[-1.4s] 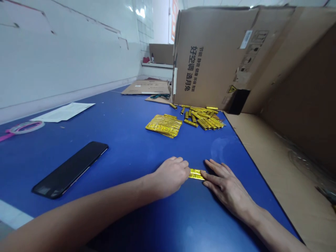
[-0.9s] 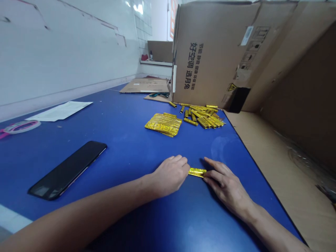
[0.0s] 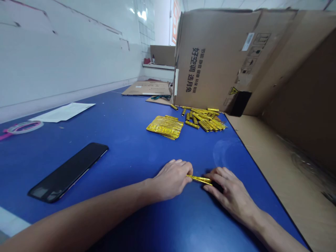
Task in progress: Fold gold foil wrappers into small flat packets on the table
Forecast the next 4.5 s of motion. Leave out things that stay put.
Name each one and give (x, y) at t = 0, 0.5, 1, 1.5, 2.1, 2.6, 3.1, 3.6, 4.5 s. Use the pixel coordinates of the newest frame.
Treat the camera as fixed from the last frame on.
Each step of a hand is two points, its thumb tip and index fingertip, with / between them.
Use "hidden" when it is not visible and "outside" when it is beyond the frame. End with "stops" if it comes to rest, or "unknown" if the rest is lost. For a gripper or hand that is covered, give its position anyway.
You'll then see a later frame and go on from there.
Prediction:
gold foil wrapper: (200, 179) (203, 188) (202, 179) (207, 166) (214, 160) (215, 168) (217, 175) (215, 172) (210, 156)
left hand: (190, 177)/(189, 177) (200, 188)/(195, 188) (195, 173)/(192, 181) (209, 165)/(204, 169) (225, 164)/(218, 165) (218, 155)/(216, 164) (224, 162)/(215, 166) (217, 161)/(210, 160) (219, 156)/(209, 158)
right hand: (206, 185)/(204, 181) (207, 191)/(207, 197) (209, 184)/(215, 197) (216, 174)/(216, 187) (223, 170)/(219, 184) (222, 172)/(217, 185) (218, 174)/(218, 188) (218, 181)/(218, 190) (222, 173)/(224, 190)

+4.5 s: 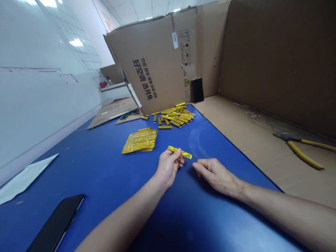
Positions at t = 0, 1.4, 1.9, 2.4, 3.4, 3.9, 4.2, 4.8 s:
gold foil wrapper: (180, 153) (200, 166) (202, 157) (197, 158) (188, 156) (197, 157) (204, 157) (195, 167)
left hand: (186, 150)/(182, 154) (203, 178)/(198, 180) (206, 175)/(201, 177) (193, 164)/(189, 166) (186, 151)/(182, 154) (201, 170)/(194, 171) (204, 172)/(197, 172) (199, 164)/(198, 172)
right hand: (193, 163)/(202, 176) (200, 146)/(209, 159) (194, 161)/(205, 177) (201, 150)/(210, 161) (193, 163)/(200, 174) (201, 148)/(210, 161) (193, 166)/(200, 182) (198, 154)/(207, 168)

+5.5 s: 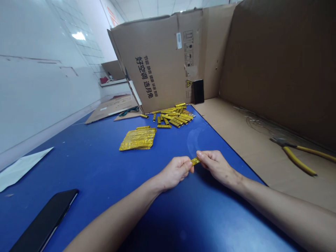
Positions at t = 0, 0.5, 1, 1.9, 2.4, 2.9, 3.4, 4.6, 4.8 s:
gold foil wrapper: (195, 161) (194, 157) (194, 160) (193, 165) (189, 163) (187, 159) (185, 160) (189, 158) (190, 156)
left hand: (195, 162)/(192, 173) (189, 156)/(186, 168) (191, 170)/(190, 179) (190, 167)/(189, 172) (185, 158)/(181, 166) (182, 153)/(177, 163) (180, 148)/(178, 161) (185, 152)/(182, 157) (189, 156)/(185, 153)
right hand: (197, 153)/(205, 168) (200, 149)/(208, 164) (191, 172)/(197, 181) (193, 167)/(203, 175) (195, 162)/(202, 173) (194, 158)/(206, 168) (194, 160)/(193, 164) (196, 158)/(197, 160) (197, 154)/(199, 163)

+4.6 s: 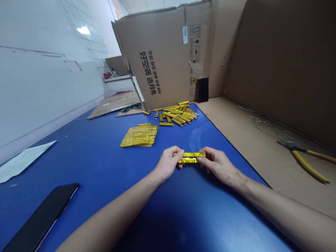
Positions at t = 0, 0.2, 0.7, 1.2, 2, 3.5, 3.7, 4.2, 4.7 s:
gold foil wrapper: (191, 157) (192, 156) (191, 159) (191, 158) (191, 161) (194, 163) (194, 163) (192, 167) (192, 167)
left hand: (187, 151)/(183, 156) (191, 156)/(187, 152) (188, 153)/(184, 158) (188, 155)/(186, 155) (188, 154)/(185, 152) (192, 166)/(196, 157) (190, 167)/(196, 156) (188, 163)/(194, 159) (190, 161)/(195, 157)
right hand: (198, 158)/(199, 160) (199, 154)/(201, 163) (198, 157)/(199, 159) (199, 154)/(197, 157) (197, 160)/(190, 156) (197, 155)/(200, 162) (197, 155)/(201, 162) (199, 155)/(198, 159) (196, 156)/(198, 159)

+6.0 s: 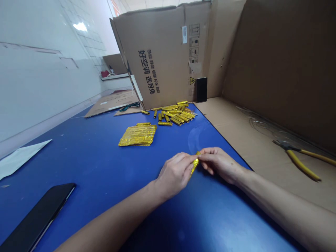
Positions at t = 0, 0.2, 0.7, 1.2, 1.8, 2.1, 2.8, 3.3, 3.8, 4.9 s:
gold foil wrapper: (195, 165) (195, 162) (196, 160) (196, 160) (196, 160) (196, 160) (191, 157) (190, 159) stops
left hand: (191, 165)/(199, 158) (189, 164)/(197, 155) (189, 166)/(198, 155) (189, 169)/(200, 157) (188, 168)/(199, 157) (189, 164)/(195, 156) (189, 157)/(188, 152) (187, 157)/(185, 155) (187, 159)/(189, 157) (185, 155)/(188, 153)
right hand: (197, 156)/(200, 161) (199, 154)/(201, 157) (201, 150)/(200, 152) (200, 150)/(202, 152) (201, 153)/(201, 150) (202, 152)/(201, 147) (199, 153)/(201, 150) (194, 161)/(193, 156) (195, 161)/(194, 160) (194, 159)/(196, 151)

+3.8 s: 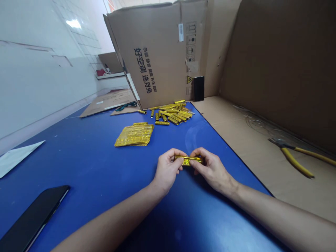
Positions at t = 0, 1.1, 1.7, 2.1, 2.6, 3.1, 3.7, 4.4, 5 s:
gold foil wrapper: (187, 160) (189, 160) (184, 152) (188, 154) (189, 158) (192, 157) (194, 157) (195, 157) (193, 157)
left hand: (184, 159)/(186, 157) (182, 155)/(184, 152) (176, 150)/(178, 147) (181, 152)/(183, 150) (182, 159)/(185, 154) (190, 161)/(191, 153) (188, 164)/(193, 153) (192, 167)/(196, 156) (189, 160)/(189, 156)
right hand: (191, 160)/(191, 160) (190, 159)/(192, 150) (196, 151)/(197, 151) (195, 152)/(194, 149) (196, 152)/(197, 154) (199, 150)/(201, 151) (200, 149)/(201, 150) (198, 149)/(200, 151) (197, 151)/(198, 146)

